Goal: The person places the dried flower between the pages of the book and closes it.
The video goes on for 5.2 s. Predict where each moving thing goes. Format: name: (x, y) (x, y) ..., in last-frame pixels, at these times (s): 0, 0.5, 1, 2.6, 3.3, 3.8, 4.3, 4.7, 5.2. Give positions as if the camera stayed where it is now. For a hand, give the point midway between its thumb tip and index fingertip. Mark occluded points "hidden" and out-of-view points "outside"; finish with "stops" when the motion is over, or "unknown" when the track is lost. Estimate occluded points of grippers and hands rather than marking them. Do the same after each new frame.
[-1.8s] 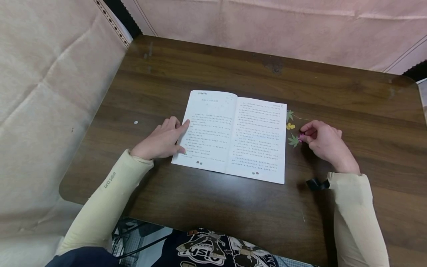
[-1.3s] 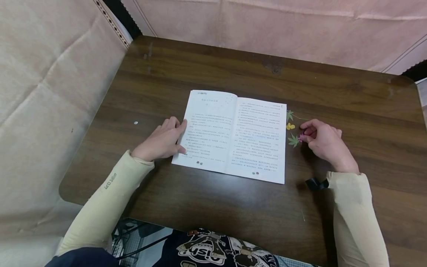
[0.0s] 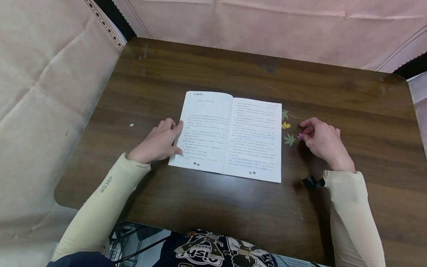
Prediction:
pink dried flower: (300, 136) (300, 136) (300, 136) (303, 134) (300, 132) (297, 131) (293, 130) (290, 131) (286, 132)
right hand: (301, 133) (301, 133) (300, 134) (303, 129) (298, 128) (294, 128) (289, 129) (286, 130) (283, 131)

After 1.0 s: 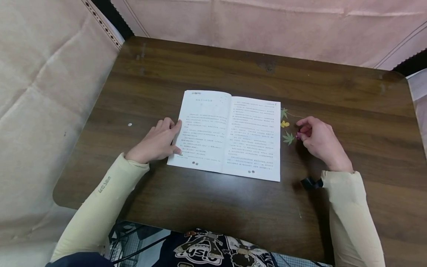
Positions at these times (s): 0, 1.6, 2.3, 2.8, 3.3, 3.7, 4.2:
pink dried flower: (299, 135) (302, 133) (299, 130) (296, 130) (292, 129) (289, 130) (285, 131)
right hand: (299, 132) (302, 127) (297, 127) (293, 126) (288, 128) (285, 128) (282, 129)

